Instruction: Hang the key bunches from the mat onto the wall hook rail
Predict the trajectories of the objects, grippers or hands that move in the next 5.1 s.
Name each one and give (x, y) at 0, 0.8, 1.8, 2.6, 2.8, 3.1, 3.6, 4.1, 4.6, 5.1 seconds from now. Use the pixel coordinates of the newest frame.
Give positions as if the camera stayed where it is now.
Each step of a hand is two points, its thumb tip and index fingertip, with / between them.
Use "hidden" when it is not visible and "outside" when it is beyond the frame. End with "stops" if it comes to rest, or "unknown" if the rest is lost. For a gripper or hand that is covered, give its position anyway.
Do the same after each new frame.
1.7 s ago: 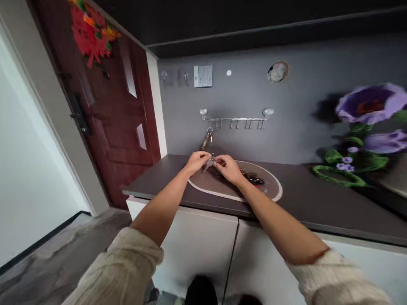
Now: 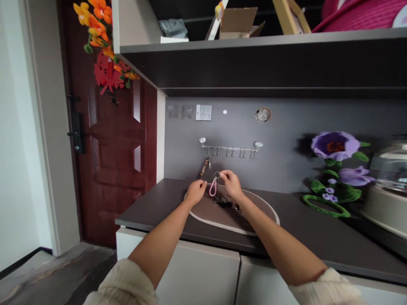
key bunch with pink loop: (214, 186) (210, 163) stops
left hand: (206, 181)/(205, 189) (208, 181)/(205, 189) (208, 181)/(205, 189) (207, 182)/(204, 191) (209, 185)/(205, 192) (214, 192)/(216, 193) (216, 197)/(217, 198) (214, 194)/(215, 196) (212, 189)/(214, 191) (215, 188)/(216, 189)
right hand: (221, 173)/(220, 175) (217, 153)/(215, 154) (215, 156)/(213, 156) (219, 162)/(216, 162) (220, 167)/(219, 167) (227, 182)/(225, 180) (228, 193)/(223, 191) (227, 195)/(222, 193) (224, 195)/(221, 194) (222, 192)/(219, 191)

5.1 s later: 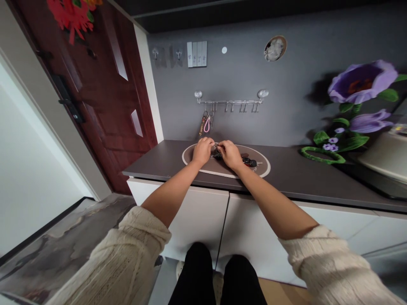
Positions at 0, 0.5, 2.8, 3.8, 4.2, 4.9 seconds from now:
silver key bunch: (215, 147) (216, 147) (215, 119) stops
left hand: (213, 143)/(214, 145) (214, 142)/(215, 144) (208, 140)/(211, 144) (216, 150)/(217, 151) (220, 155)/(219, 155) (218, 153)/(218, 154)
right hand: (219, 147)/(217, 147) (221, 145)/(219, 147) (220, 116)/(218, 116) (228, 141)/(226, 139) (228, 149)/(226, 149) (228, 151)/(225, 150)

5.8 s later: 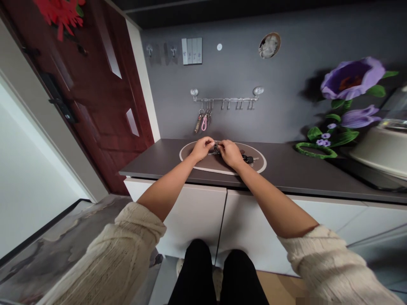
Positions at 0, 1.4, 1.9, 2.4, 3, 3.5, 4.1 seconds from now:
black-headed key bunch: (216, 147) (219, 125) (215, 111) (213, 113) stops
left hand: (214, 143)/(214, 144) (210, 141)/(212, 144) (208, 141)/(210, 145) (208, 141)/(210, 145) (209, 141)/(210, 144) (214, 144)/(215, 146) (221, 153)/(226, 151)
right hand: (220, 146)/(218, 146) (223, 124)/(221, 126) (218, 109)/(216, 110) (217, 111)/(215, 112) (218, 113)/(216, 114) (225, 119)/(222, 120) (233, 143)/(230, 144)

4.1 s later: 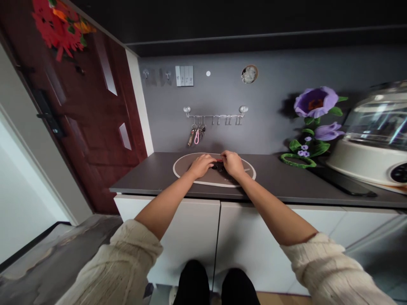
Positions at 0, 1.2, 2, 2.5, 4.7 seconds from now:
black-headed key bunch: hidden (213, 164) (212, 162) (215, 160) (214, 130)
left hand: (213, 165)/(217, 163) (210, 159)/(211, 161) (210, 158)/(211, 158) (206, 156)/(207, 158) (205, 158)/(207, 158)
right hand: (223, 156)/(221, 156) (219, 160)/(217, 160) (216, 158)/(214, 159) (219, 155)/(217, 156) (218, 134)/(214, 135)

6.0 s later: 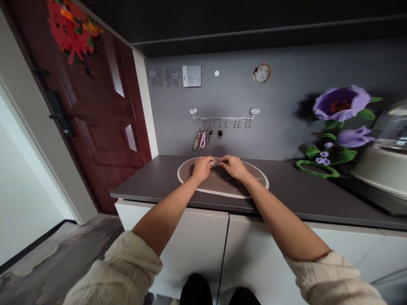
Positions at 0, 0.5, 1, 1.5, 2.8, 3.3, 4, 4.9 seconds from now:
small silver keys on ring: (216, 164) (218, 162) (225, 156) (229, 132) (227, 135) stops
left hand: (213, 162)/(215, 162) (215, 160)/(218, 160) (215, 162)/(217, 163) (215, 164)/(217, 167) (216, 164)/(217, 166) (220, 166)/(220, 167) (238, 182)/(239, 181) (241, 180)/(241, 182)
right hand: (220, 163)/(218, 162) (220, 161)/(218, 162) (227, 151)/(226, 153) (233, 129)/(232, 128) (233, 135)/(232, 134) (239, 150)/(238, 151) (248, 171)/(246, 169) (253, 172)/(250, 171)

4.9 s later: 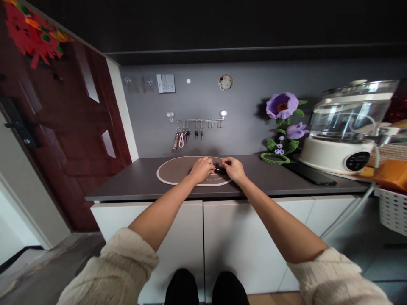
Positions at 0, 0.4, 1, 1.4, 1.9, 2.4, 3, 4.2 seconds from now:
key bunch with red strap: (216, 169) (216, 169) (212, 167) (211, 165) (209, 161) (209, 157) (208, 153) (203, 151)
left hand: (214, 171)/(214, 173) (213, 170)/(213, 172) (209, 162)/(210, 165) (207, 158)/(208, 160) (204, 153)/(205, 155) (208, 143)/(207, 145) (207, 139)/(206, 142) (200, 138)/(199, 138)
right hand: (223, 164)/(221, 163) (223, 164)/(221, 163) (223, 163)/(221, 162) (221, 163)/(219, 162) (219, 163)/(217, 162) (219, 164)/(216, 163) (215, 158)/(213, 159) (203, 153)/(201, 153)

